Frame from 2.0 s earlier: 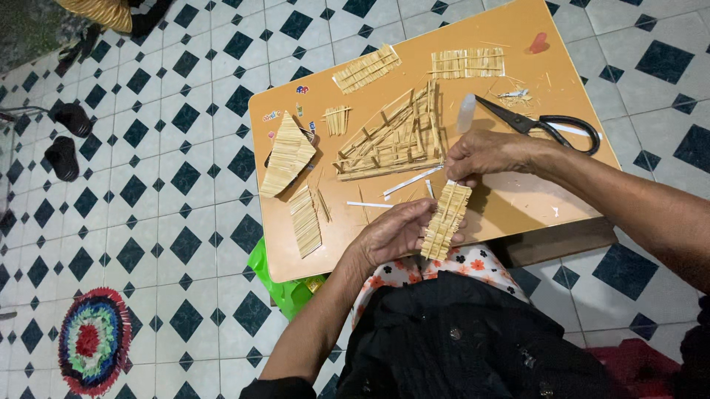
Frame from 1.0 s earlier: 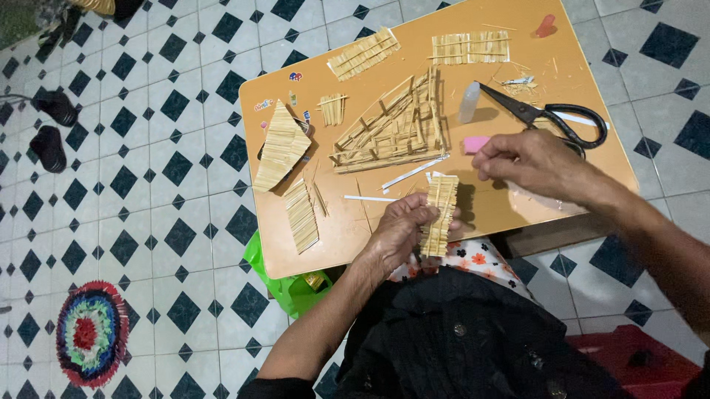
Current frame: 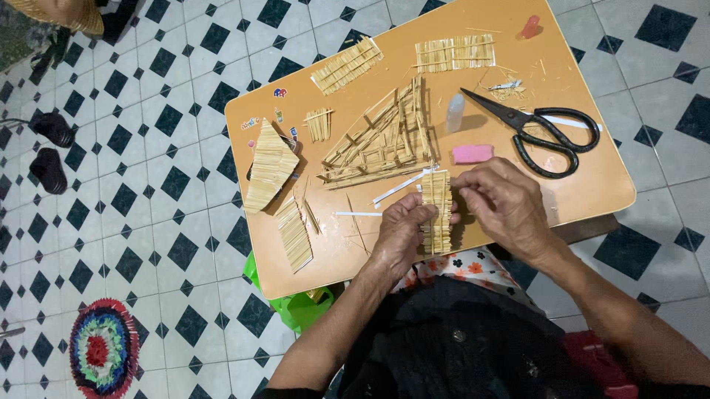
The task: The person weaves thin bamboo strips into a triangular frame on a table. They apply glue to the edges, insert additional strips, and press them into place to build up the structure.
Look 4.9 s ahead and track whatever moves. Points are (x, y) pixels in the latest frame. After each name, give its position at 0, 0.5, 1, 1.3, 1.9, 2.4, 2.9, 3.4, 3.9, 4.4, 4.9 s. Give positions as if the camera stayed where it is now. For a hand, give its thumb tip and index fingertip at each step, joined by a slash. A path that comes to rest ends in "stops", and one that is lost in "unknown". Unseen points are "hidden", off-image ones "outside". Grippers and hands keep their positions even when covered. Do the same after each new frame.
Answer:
rectangular bamboo strip panel with white corner: (437, 213) (441, 214) (443, 216) (443, 214) (442, 216) (441, 214) (410, 162) (394, 89) (399, 76) (410, 78) (463, 109)
small translucent glue bottle: (454, 113) (454, 113) (454, 113) (454, 113) (454, 113) (454, 113) (456, 106) outside stops
left hand: (449, 205)/(443, 202) (453, 210)/(449, 209) (448, 213)/(449, 209) (448, 210)/(446, 206) (449, 213)/(445, 210) (453, 209)/(453, 204) (413, 153)/(411, 148) (388, 87)/(390, 81) (400, 70)/(404, 65) (414, 71)/(418, 67) (475, 101)/(476, 99)
right hand: (463, 189)/(456, 184) (459, 187)/(454, 185) (464, 191)/(456, 185) (459, 212)/(452, 198) (466, 201)/(458, 190) (475, 152)/(492, 128) (449, 120)/(454, 98) (447, 3)/outside (443, 14)/outside (465, 2)/outside (468, 36)/(452, 55)

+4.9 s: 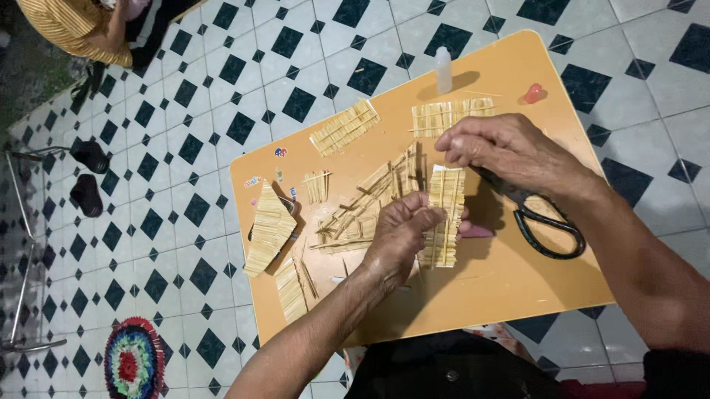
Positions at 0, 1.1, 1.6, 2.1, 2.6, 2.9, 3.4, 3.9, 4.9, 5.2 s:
rectangular bamboo strip panel with white corner: (445, 216) (454, 234) (457, 236) (456, 240) (453, 243) (453, 245) (453, 243) (446, 235) (434, 210) (433, 209)
left hand: (457, 209)/(459, 205) (469, 232)/(475, 223) (468, 232)/(473, 224) (465, 240)/(471, 230) (460, 240)/(463, 236) (456, 242)/(461, 240) (454, 250)/(459, 242) (431, 280)/(428, 271) (436, 271)/(430, 260) (436, 268)/(430, 259)
right hand: (450, 139)/(437, 150) (459, 199)/(450, 193) (467, 196)/(451, 196) (468, 204)/(462, 207) (463, 205)/(457, 206) (462, 207)/(456, 210) (465, 206)/(461, 206) (462, 196)/(459, 204) (440, 170)/(441, 179) (441, 168)/(442, 177)

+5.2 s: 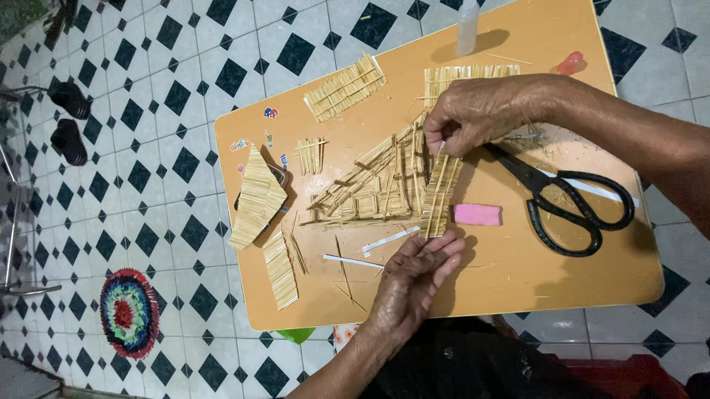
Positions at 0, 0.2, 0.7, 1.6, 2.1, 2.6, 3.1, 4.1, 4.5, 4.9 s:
rectangular bamboo strip panel with white corner: (440, 192) (439, 189) (437, 178) (429, 169) stops
left hand: (438, 256)/(432, 245) (436, 254)/(440, 240) (440, 249)/(441, 234) (435, 259)/(433, 220) stops
right hand: (454, 146)/(454, 156) (456, 144)/(451, 154) (452, 136)/(451, 146) (446, 126)/(441, 141) (439, 126)/(432, 141) (437, 126)/(424, 139) (430, 120)/(416, 119) (428, 124)/(413, 125) (429, 121)/(413, 124) (438, 119)/(417, 121)

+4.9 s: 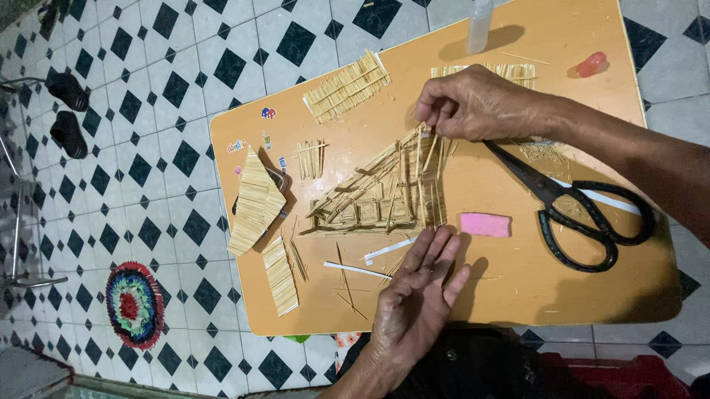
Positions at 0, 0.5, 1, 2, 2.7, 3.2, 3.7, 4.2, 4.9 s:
thin bamboo stick: hidden (469, 172) hidden hidden hidden hidden hidden hidden (404, 100)
thin bamboo stick: hidden hidden hidden hidden hidden hidden (438, 155) (441, 160) (455, 170)
left hand: (431, 274)/(434, 230) (420, 274)/(430, 236) (428, 289)/(436, 253) (455, 306)/(469, 289) (453, 155)/(453, 151) (417, 107)/(420, 111) (385, 91)/(394, 99) (392, 96)/(395, 97) (376, 93)/(395, 86)
right hand: (445, 123)/(422, 124) (461, 140)/(442, 135) (473, 146)/(457, 147) (486, 156)/(482, 143) (457, 154)/(455, 119) (463, 138)/(462, 120) (463, 135)/(445, 137) (470, 135)/(461, 146) (473, 146)/(474, 161)

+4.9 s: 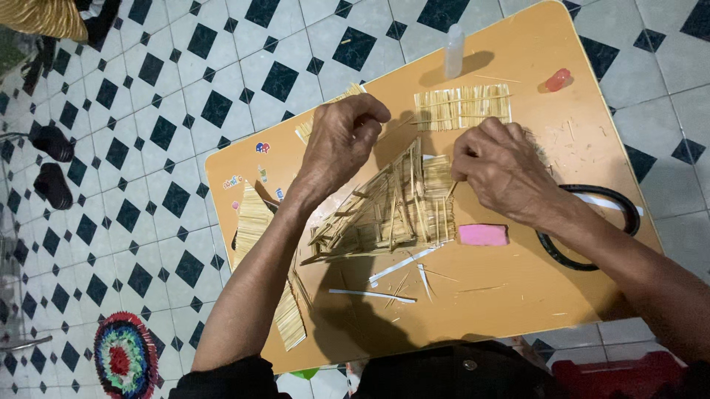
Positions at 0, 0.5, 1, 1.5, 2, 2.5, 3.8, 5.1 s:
rectangular bamboo strip panel with white corner: (438, 199) (438, 199) (438, 199) (442, 210) (447, 211) (455, 218) (439, 209) (429, 203)
thin bamboo stick: (451, 190) (452, 191) (454, 187) (454, 191) (454, 195) (457, 190) (430, 181) hidden
left hand: (371, 126)/(388, 118) (362, 143)/(376, 136) (374, 173)/(390, 168) (373, 251)/(384, 245) (378, 237)/(388, 236) (392, 209)/(402, 206) (402, 172)/(412, 172) (428, 212)/(414, 201)
right hand: (465, 166)/(468, 179) (477, 177)/(462, 187) (468, 181)/(449, 168) (435, 154)/(430, 156) (441, 158)/(440, 164) (441, 163)/(446, 173) (427, 154)/(432, 163) (421, 150)/(423, 152)

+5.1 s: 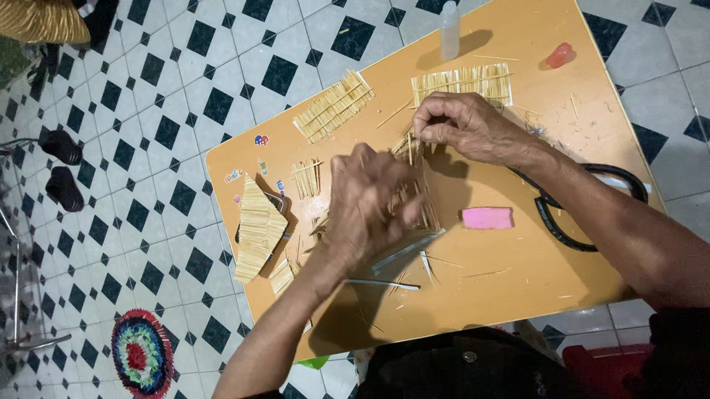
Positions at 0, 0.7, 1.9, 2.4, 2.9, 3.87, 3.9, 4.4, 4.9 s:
rectangular bamboo strip panel with white corner: (424, 183) (425, 184) (437, 220) (419, 213) (410, 225) (395, 245) (395, 246) (382, 247) (388, 261)
thin bamboo stick: hidden hidden hidden hidden (439, 215) (417, 222) (417, 222) (406, 230) (409, 260)
left hand: (425, 194)/(411, 185) (435, 229)/(435, 223) (422, 198)/(422, 196) (399, 209)/(400, 209) (371, 214)/(363, 227) (360, 242)/(355, 259) (360, 242)/(355, 257) (349, 248)/(345, 263) (352, 251)/(352, 263)
right hand: (418, 133)/(420, 135) (422, 137)/(428, 142) (416, 188)/(420, 191) (454, 178)/(442, 174) (454, 225)/(444, 216) (435, 216)/(426, 209) (434, 216)/(426, 210) (425, 220)/(412, 214) (391, 242)/(388, 237)

